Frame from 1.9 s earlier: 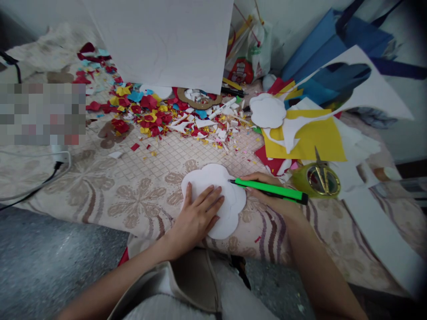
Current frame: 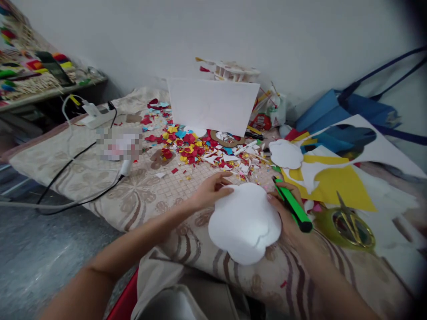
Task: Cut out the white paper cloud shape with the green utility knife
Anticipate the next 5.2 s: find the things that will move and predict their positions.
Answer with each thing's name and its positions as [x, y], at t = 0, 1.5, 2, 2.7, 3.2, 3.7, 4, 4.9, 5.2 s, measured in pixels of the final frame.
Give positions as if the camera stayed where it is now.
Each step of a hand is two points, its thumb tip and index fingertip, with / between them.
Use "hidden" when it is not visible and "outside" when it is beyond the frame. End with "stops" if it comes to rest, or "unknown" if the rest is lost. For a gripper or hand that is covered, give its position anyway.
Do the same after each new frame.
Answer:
large white paper cloud: [244, 222] [238, 201] [239, 193] [241, 194] [242, 185] [245, 181] [248, 181] [250, 184] [250, 187]
right hand: [265, 195]/[276, 187] [268, 196]/[270, 191] [264, 197]/[272, 192] [270, 195]/[276, 191] [268, 195]/[278, 190] [271, 194]/[280, 189] [269, 195]/[279, 191] [275, 194]/[284, 189] [276, 194]/[285, 188]

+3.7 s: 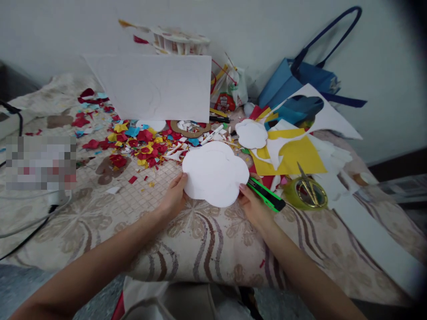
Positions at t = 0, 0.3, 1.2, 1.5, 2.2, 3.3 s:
left hand: [187, 170]/[190, 169] [191, 171]/[194, 169] [194, 172]/[197, 170] stops

